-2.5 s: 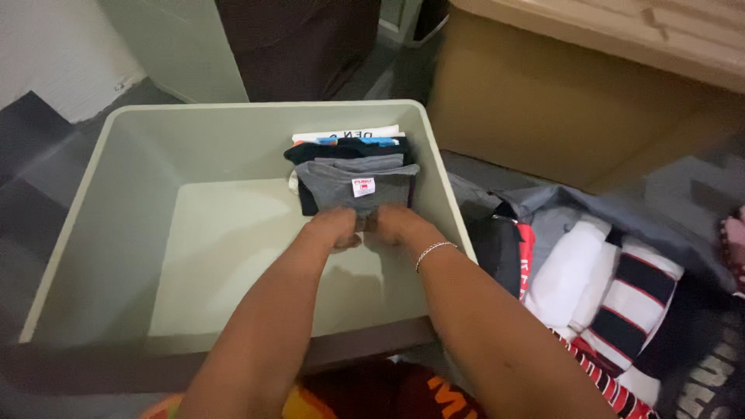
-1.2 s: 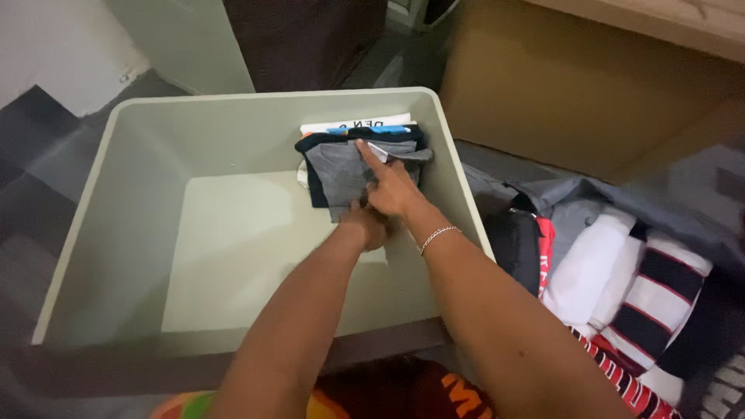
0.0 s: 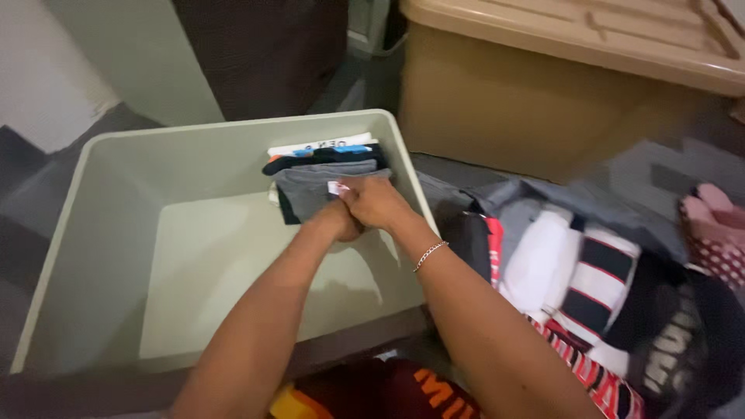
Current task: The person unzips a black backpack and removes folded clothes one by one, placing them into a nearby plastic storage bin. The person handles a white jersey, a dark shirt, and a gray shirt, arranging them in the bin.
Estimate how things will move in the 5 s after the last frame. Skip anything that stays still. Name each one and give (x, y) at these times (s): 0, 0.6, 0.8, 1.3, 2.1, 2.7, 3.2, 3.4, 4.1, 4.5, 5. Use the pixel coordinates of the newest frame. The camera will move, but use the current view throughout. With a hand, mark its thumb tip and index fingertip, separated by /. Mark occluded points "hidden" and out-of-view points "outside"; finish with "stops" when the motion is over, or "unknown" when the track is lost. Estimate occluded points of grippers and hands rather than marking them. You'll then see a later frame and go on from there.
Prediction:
folded gray shirt: (326, 196) (340, 202) stops
black jersey with red trim: (588, 372) (588, 372) (588, 372) (588, 372) (579, 388) (577, 388) (629, 413) (654, 404) (659, 322) (642, 313) (630, 327)
left hand: (366, 225)/(362, 218) (423, 250)/(409, 228) (461, 268)/(447, 237) (565, 334)/(562, 269) (561, 378)/(525, 322) (563, 378)/(543, 344) (644, 418)/(640, 382) (675, 393)/(659, 341) (575, 313)/(613, 315) (577, 273)/(605, 280) (542, 294)/(569, 294)
right hand: (346, 193)/(341, 180) (439, 213)/(432, 201) (484, 245)/(472, 230) (589, 331)/(574, 315) outside/(639, 400) outside/(633, 390) outside/(646, 383) outside/(649, 394) (694, 371)/outside (678, 354)/(690, 318) (624, 383)/(648, 343)

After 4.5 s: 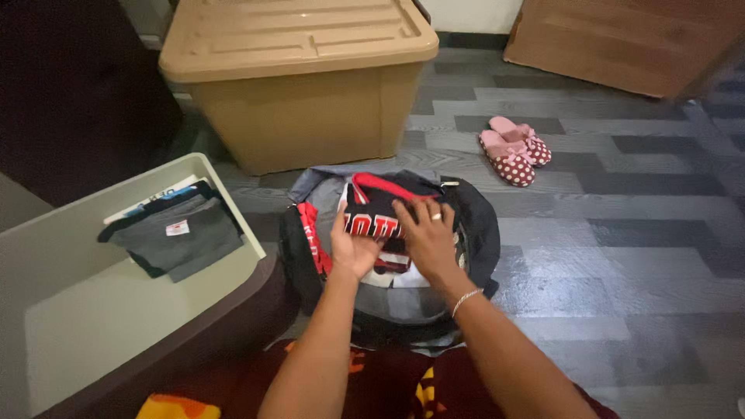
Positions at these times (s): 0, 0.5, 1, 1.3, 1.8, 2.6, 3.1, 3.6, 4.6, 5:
black jersey with red trim: (387, 212) (395, 225) (396, 237) (396, 245) (397, 250) (397, 252) (393, 230) stops
left hand: (339, 205)/(366, 201) (334, 231)/(360, 223) (356, 255)/(357, 247) (359, 270)/(350, 260) (364, 283)/(328, 266) (364, 234)/(355, 233) (360, 190)/(351, 190) (359, 191)/(350, 193) (391, 250)/(382, 219) (392, 249)/(381, 218)
right hand: (409, 228)/(397, 201) (396, 265)/(393, 230) (412, 270)/(426, 237) (416, 291)/(422, 260) (452, 264)/(459, 242) (439, 254)/(440, 245) (437, 207)/(437, 198) (391, 254)/(401, 218) (387, 275)/(389, 220) (388, 272)/(391, 223)

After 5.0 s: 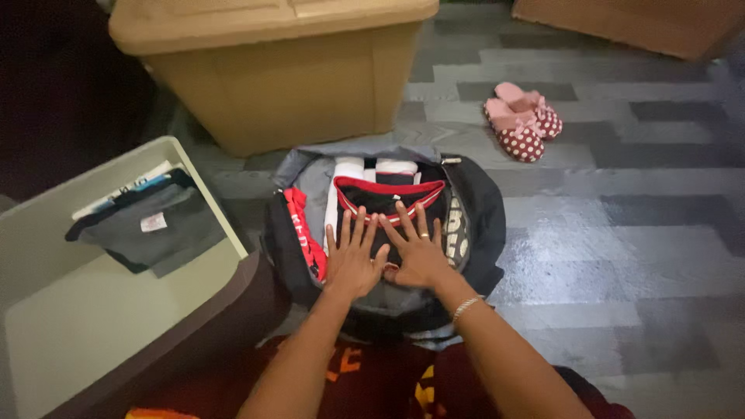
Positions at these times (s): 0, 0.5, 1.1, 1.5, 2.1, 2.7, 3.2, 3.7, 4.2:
black jersey with red trim: (387, 226) (384, 224) (388, 231) (387, 236) (386, 244) (388, 248) (383, 237) (377, 239) (375, 240)
left hand: (386, 248)/(373, 214) (386, 253)/(373, 219) (372, 246)/(345, 220) (358, 234)/(322, 223) (361, 238)/(333, 237) (355, 238)/(349, 233) (344, 223)/(336, 227) stops
right hand: (382, 273)/(384, 219) (383, 223)/(384, 192) (431, 230)/(448, 212) (436, 249)/(448, 239) (422, 248)/(440, 236) (420, 253)/(430, 243) (419, 227)/(430, 220) (416, 223)/(439, 213) (383, 249)/(386, 214)

